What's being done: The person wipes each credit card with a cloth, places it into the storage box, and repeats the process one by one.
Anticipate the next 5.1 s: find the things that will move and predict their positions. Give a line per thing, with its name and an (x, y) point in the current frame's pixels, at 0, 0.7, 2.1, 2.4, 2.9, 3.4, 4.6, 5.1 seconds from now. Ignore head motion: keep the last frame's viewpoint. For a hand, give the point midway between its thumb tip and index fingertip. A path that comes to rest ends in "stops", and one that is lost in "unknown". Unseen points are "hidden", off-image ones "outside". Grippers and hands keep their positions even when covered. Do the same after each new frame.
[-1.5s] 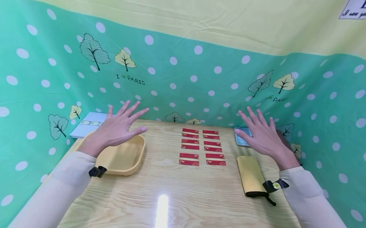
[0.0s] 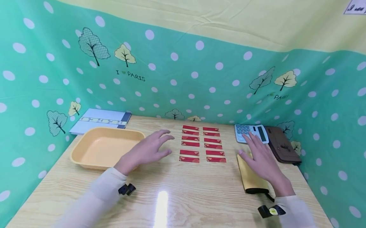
yellow cloth with black edge: (249, 175) (249, 175) (245, 170) (245, 170) (244, 171) (242, 167) (209, 144) (208, 144)
red credit card: (189, 156) (189, 156) (189, 156) (189, 156) (189, 154) (187, 152) (187, 135) (191, 137)
left hand: (170, 145) (180, 153) (181, 155) (181, 156) (180, 155) (178, 152) (176, 134) (181, 137)
right hand: (240, 143) (246, 154) (242, 161) (242, 161) (243, 162) (240, 159) (205, 135) (204, 136)

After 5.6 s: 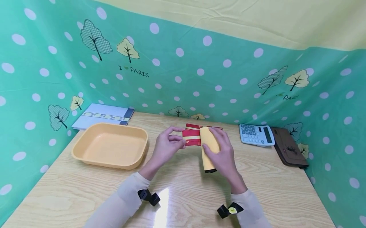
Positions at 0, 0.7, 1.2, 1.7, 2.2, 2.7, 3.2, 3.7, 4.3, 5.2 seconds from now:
yellow cloth with black edge: (209, 149) (207, 151) (206, 150) (203, 153) (203, 152) (201, 154) (213, 148) (219, 146) stops
left hand: (183, 137) (186, 138) (184, 136) (185, 138) (187, 138) (188, 139) (184, 135) (180, 132) (181, 135) (177, 132)
right hand: (205, 137) (202, 139) (201, 139) (198, 141) (197, 140) (194, 142) (208, 136) (214, 134) stops

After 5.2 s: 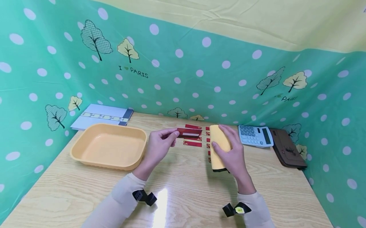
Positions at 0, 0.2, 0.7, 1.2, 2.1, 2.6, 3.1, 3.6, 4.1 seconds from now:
yellow cloth with black edge: (219, 148) (219, 148) (216, 149) (211, 150) (205, 153) (201, 154) (204, 153) (215, 148) (228, 149)
red credit card: (189, 133) (188, 133) (189, 133) (193, 138) (191, 138) (188, 138) (190, 139) (195, 136) (162, 126)
left hand: (176, 132) (175, 131) (177, 131) (184, 135) (186, 136) (187, 137) (188, 138) (185, 135) (148, 123)
right hand: (214, 135) (214, 135) (211, 136) (206, 139) (199, 141) (195, 142) (198, 141) (210, 136) (223, 135)

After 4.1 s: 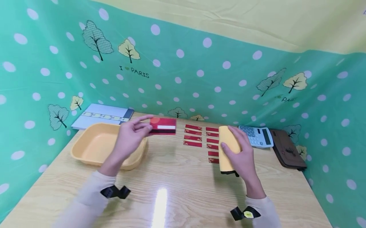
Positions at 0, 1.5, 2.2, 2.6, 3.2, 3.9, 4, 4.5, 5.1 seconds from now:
yellow cloth with black edge: (228, 149) (229, 153) (232, 151) (236, 151) (240, 150) (243, 149) (243, 149) stops
red credit card: (163, 126) (124, 147) (128, 148) stops
red credit card: (214, 157) (214, 157) (214, 157) (214, 157) (214, 157) (214, 157) (214, 157) (224, 157) (223, 161)
left hand: (149, 123) (112, 142) (160, 136) (191, 146) (196, 143) (211, 157) (211, 157) (209, 158) (208, 156)
right hand: (223, 136) (224, 139) (228, 138) (234, 137) (236, 136) (240, 135) (240, 135) (241, 136) (243, 136)

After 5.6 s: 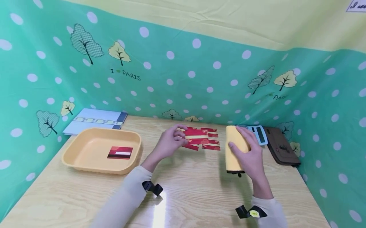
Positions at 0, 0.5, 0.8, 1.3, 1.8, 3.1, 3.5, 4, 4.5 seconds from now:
yellow cloth with black edge: (235, 149) (216, 147) (212, 147) (210, 148) (207, 149) (200, 153) (208, 149) (217, 145) (220, 144)
red credit card: (197, 137) (187, 133) (188, 134) (191, 135) (190, 136) (187, 139) (190, 137) (191, 132) (189, 132)
left hand: (186, 137) (176, 132) (177, 133) (182, 135) (184, 136) (186, 138) (185, 138) (180, 133) (177, 131)
right hand: (232, 135) (212, 134) (208, 134) (206, 135) (201, 137) (194, 141) (202, 137) (213, 133) (217, 131)

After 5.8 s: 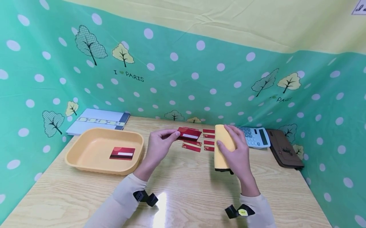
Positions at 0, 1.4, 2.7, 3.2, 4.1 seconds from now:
yellow cloth with black edge: (224, 148) (214, 150) (208, 152) (204, 155) (210, 152)
left hand: (177, 132) (186, 136) (188, 138) stops
right hand: (220, 134) (209, 138) (202, 140) (198, 143) (205, 140)

